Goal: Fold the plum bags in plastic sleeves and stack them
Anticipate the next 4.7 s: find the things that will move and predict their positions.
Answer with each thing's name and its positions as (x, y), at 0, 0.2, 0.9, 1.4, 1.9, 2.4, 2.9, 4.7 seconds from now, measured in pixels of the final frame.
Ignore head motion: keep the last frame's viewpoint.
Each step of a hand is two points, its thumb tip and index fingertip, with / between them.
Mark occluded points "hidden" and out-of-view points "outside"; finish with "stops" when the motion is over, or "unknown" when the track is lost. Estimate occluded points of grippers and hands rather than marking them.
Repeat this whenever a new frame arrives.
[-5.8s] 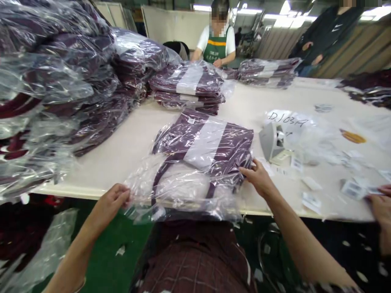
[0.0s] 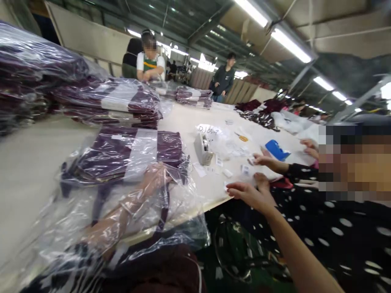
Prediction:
white hang tag with string: hidden hidden (210, 184) (212, 183) (212, 181) (223, 214) hidden (175, 202)
right hand: (230, 190)/(227, 189) (243, 174)/(244, 167) (202, 180)/(202, 175) (204, 173)/(204, 173) (213, 162)/(214, 162) (208, 193)/(210, 192) (181, 259)/(177, 227) (169, 171)/(169, 171)

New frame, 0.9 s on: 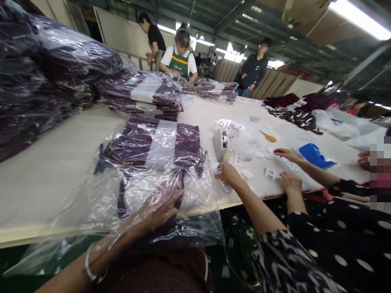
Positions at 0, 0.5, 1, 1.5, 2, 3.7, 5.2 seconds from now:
white hang tag with string: (225, 182) (226, 183) (227, 182) (238, 223) hidden (187, 195) hidden
left hand: (174, 210)/(183, 192) (190, 139)/(193, 140) (227, 182)/(222, 164) (214, 204)/(210, 202) (189, 235)/(195, 233) (181, 166)/(182, 166) (174, 160)/(171, 164)
right hand: (217, 177)/(218, 172) (220, 170)/(220, 170) (231, 160)/(233, 160) (223, 191)/(225, 191) (189, 250)/(188, 219) (184, 163)/(184, 163) (185, 175)/(181, 172)

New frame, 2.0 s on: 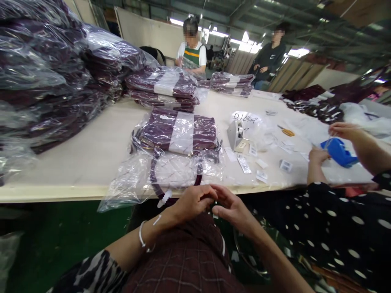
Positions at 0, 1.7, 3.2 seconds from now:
left hand: (212, 200)/(216, 199) (199, 151)/(200, 151) (194, 145)/(191, 148)
right hand: (214, 208)/(210, 189) (202, 148)/(202, 149) (204, 159)/(200, 157)

